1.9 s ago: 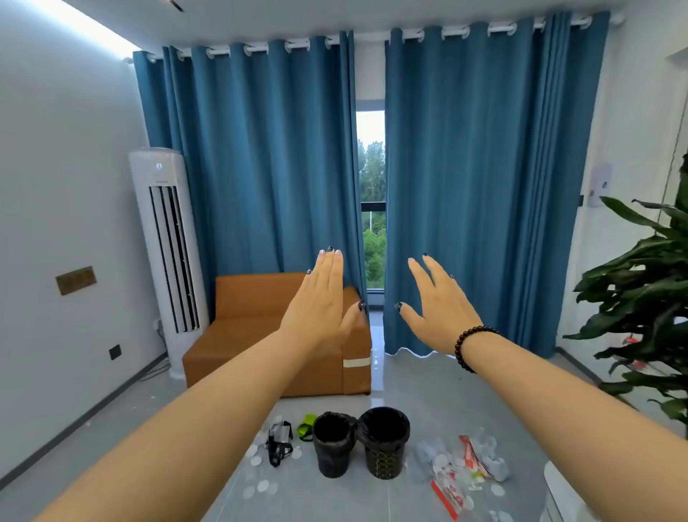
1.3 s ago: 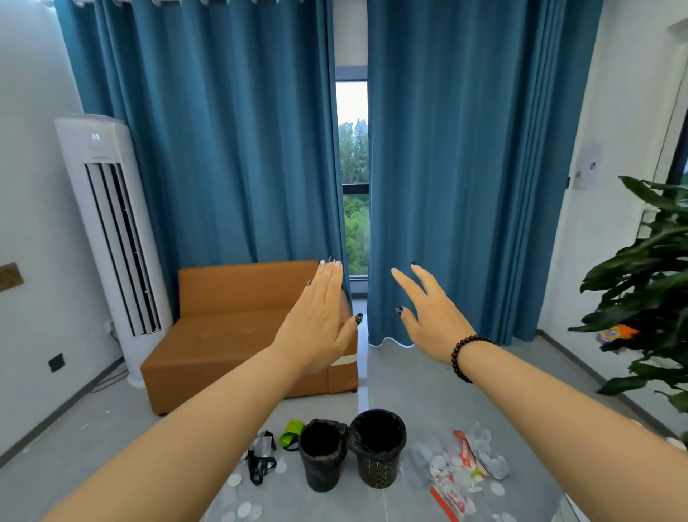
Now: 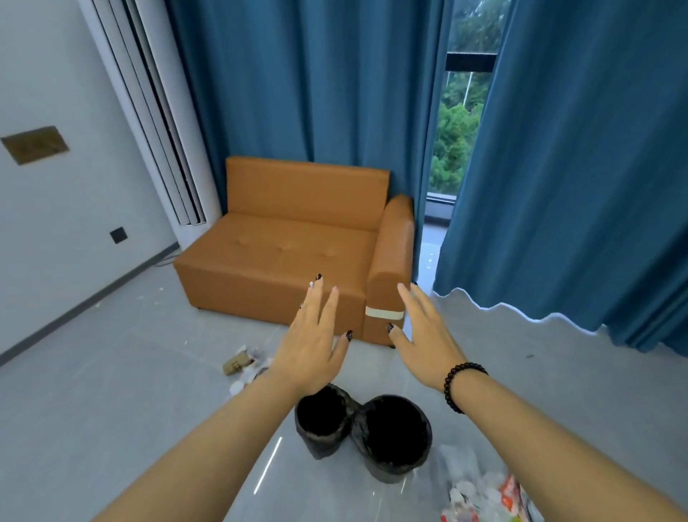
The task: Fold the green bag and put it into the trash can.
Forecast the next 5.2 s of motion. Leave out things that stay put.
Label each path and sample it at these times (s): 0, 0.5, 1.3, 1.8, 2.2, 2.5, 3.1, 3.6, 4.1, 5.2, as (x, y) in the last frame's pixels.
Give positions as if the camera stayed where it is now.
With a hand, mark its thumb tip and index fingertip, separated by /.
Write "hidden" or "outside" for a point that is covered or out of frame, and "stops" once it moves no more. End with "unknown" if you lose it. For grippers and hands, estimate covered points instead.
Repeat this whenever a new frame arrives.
green bag with black handles: (307, 378) (307, 378) (307, 378) (307, 378) (307, 378) (307, 378) (304, 373) (303, 378) (281, 377) (235, 415)
left hand: (351, 330)/(332, 285) (313, 291)/(304, 268) (268, 259)/(264, 257) (230, 256)/(231, 261) (217, 297)/(219, 296) (234, 323)/(237, 323) (276, 374)/(280, 364) (275, 377)/(280, 365) (263, 375)/(264, 362) (202, 430)/(208, 413)
right hand: (391, 324)/(399, 282) (343, 279)/(347, 251) (282, 262)/(283, 249) (248, 269)/(252, 259) (242, 298)/(247, 291) (257, 333)/(260, 327) (299, 378)/(299, 361) (299, 369)/(301, 365) (278, 369)/(278, 369) (235, 429)/(224, 419)

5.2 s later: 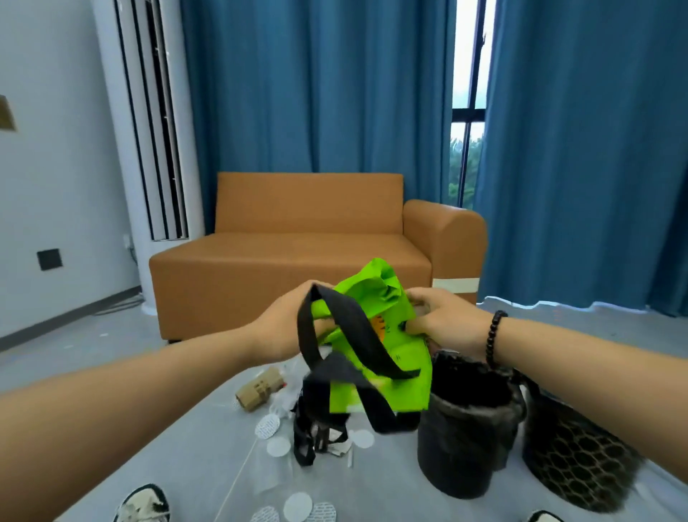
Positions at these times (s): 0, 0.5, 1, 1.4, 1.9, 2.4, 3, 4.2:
green bag with black handles: (371, 339) (334, 377) (342, 392) (341, 395) (339, 388) (349, 383) (347, 379) (350, 352)
left hand: (344, 328)/(342, 301) (302, 337)/(322, 324) (326, 366)/(329, 335) (313, 373)/(326, 350) (316, 366)/(323, 345) (336, 343)/(345, 345) (342, 367)/(339, 350) (339, 334)/(349, 346)
right hand: (405, 331)/(379, 310) (361, 337)/(354, 315) (369, 346)/(357, 322) (372, 345)/(358, 324) (366, 348)/(360, 321) (375, 341)/(369, 320) (380, 355)/(368, 348) (373, 351)/(370, 342)

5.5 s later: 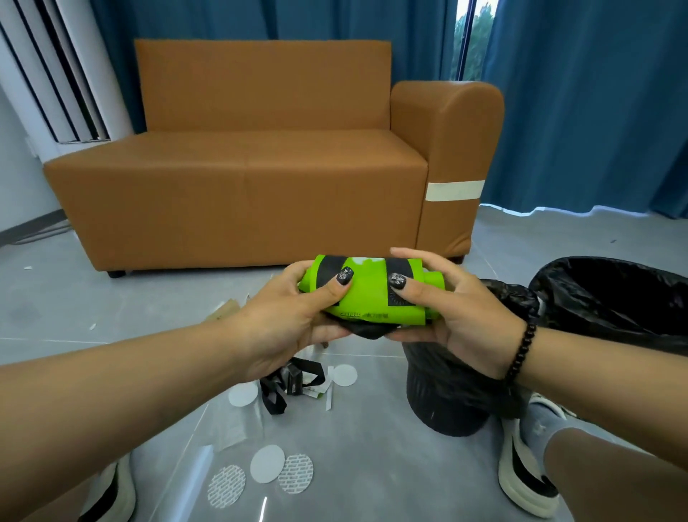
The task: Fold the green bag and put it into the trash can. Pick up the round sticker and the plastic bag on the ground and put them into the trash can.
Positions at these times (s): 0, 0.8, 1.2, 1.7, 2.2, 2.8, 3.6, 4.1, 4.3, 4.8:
green bag with black handles: (371, 290) (484, 289) (435, 337) (409, 373) (416, 372) stops
round white sticker: (268, 463) (268, 463) (268, 463) (268, 463) (268, 463) (268, 463) (268, 463) (269, 465) (278, 479) (261, 454)
round printed sticker: (296, 473) (296, 473) (296, 473) (296, 473) (296, 473) (296, 473) (296, 473) (295, 478) (308, 462) (293, 476)
left hand: (348, 277)/(348, 270) (437, 329)/(422, 334) (401, 359)/(397, 363) (385, 368)/(370, 364) (386, 358)/(376, 361) (346, 348)/(358, 363) (257, 458)/(252, 443) (278, 476)/(258, 450) (277, 476)/(267, 461) (224, 460)/(221, 451)
right hand: (396, 285)/(387, 245) (478, 297)/(488, 271) (428, 347)/(422, 321) (399, 385)/(407, 367) (397, 359)/(411, 355) (387, 298)/(377, 308) (292, 452)/(295, 433) (295, 473)/(297, 442) (308, 454)/(314, 434) (295, 470)/(287, 459)

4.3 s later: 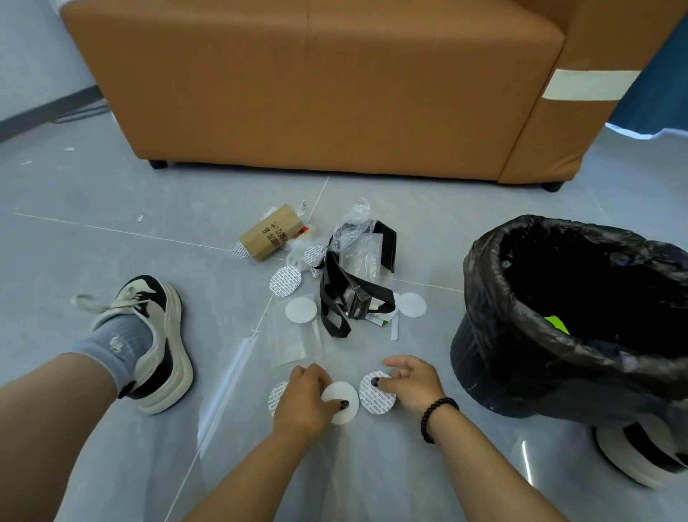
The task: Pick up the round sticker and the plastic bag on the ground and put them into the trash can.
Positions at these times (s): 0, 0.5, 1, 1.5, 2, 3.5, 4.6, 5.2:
round printed sticker: (277, 398) (296, 399) (291, 398) (304, 387) (343, 369) (378, 372) (496, 227) (574, 290)
round white sticker: (341, 403) (324, 376) (324, 376) (324, 379) (352, 362) (388, 369) (507, 222) (580, 286)
round printed sticker: (376, 393) (360, 405) (336, 406) (338, 400) (359, 385) (397, 381) (534, 238) (586, 296)
round white sticker: (301, 310) (301, 310) (301, 310) (301, 310) (301, 310) (306, 321) (506, 230) (580, 291)
left hand: (341, 400)/(330, 384) (287, 377)/(284, 369) (294, 407)/(276, 394) (304, 400)/(301, 385) (325, 375)/(338, 370) (300, 337)/(296, 332) (434, 249)/(456, 250) (403, 259)/(405, 238)
right hand: (375, 384)/(381, 364) (361, 398)/(352, 385) (329, 386)/(344, 358) (335, 391)/(335, 374) (350, 379)/(354, 365) (393, 367)/(391, 369) (509, 207)/(517, 204) (578, 266)/(588, 264)

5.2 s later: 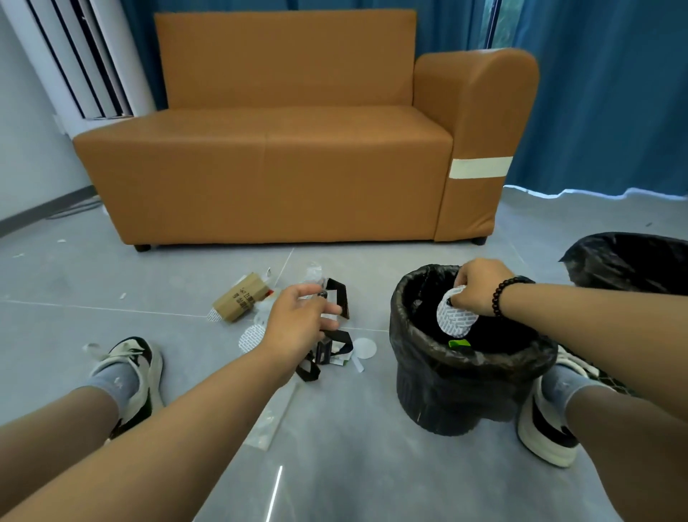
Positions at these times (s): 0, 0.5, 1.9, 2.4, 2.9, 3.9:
clear plastic bag: (271, 418) (271, 418) hidden (291, 362) (316, 319) (320, 294)
left hand: (319, 300)/(321, 286) (284, 345)/(298, 338) (253, 365)/(266, 356) (274, 339)/(295, 341) (268, 315)/(281, 303) (272, 272)/(284, 260)
right hand: (451, 296)/(462, 295) (383, 286)/(382, 293) (317, 341)/(311, 345) (338, 336)/(329, 298) (346, 275)/(343, 274) (350, 274)/(346, 263)

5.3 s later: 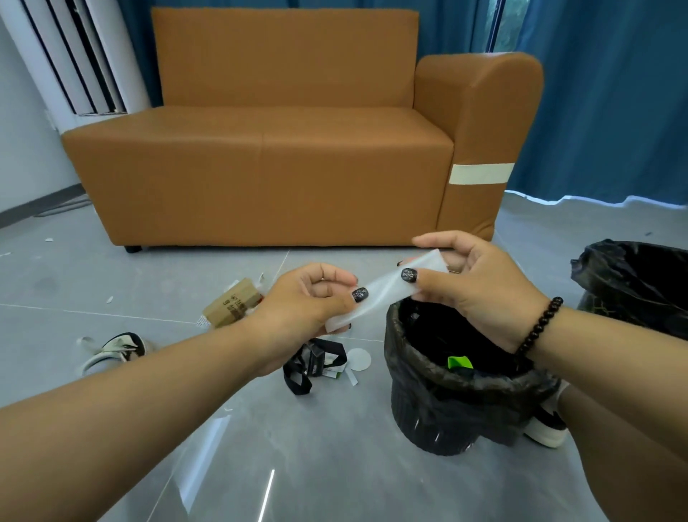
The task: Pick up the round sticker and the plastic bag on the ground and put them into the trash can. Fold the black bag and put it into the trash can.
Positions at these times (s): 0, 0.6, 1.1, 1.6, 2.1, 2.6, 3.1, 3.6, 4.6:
black bag with handles: (312, 363) (312, 363) (312, 363) (312, 363) (312, 363) (296, 336) (292, 347) (320, 345) (291, 337)
clear plastic bag: (385, 291) (448, 318) (408, 342) (416, 335) (417, 338) stops
left hand: (359, 300)/(358, 284) (409, 342)/(418, 334) (390, 369)/(416, 330) (319, 352)/(327, 313) (257, 366)/(264, 330) (239, 346)/(245, 322) (257, 321)/(258, 308) (273, 323)/(275, 332) (278, 293)/(295, 288)
right hand: (407, 279)/(411, 248) (453, 295)/(457, 282) (405, 335)/(403, 334) (414, 352)/(411, 325) (330, 297)/(319, 295) (295, 352)/(304, 340) (311, 318)/(305, 321) (338, 337)/(325, 335) (337, 333)/(326, 227)

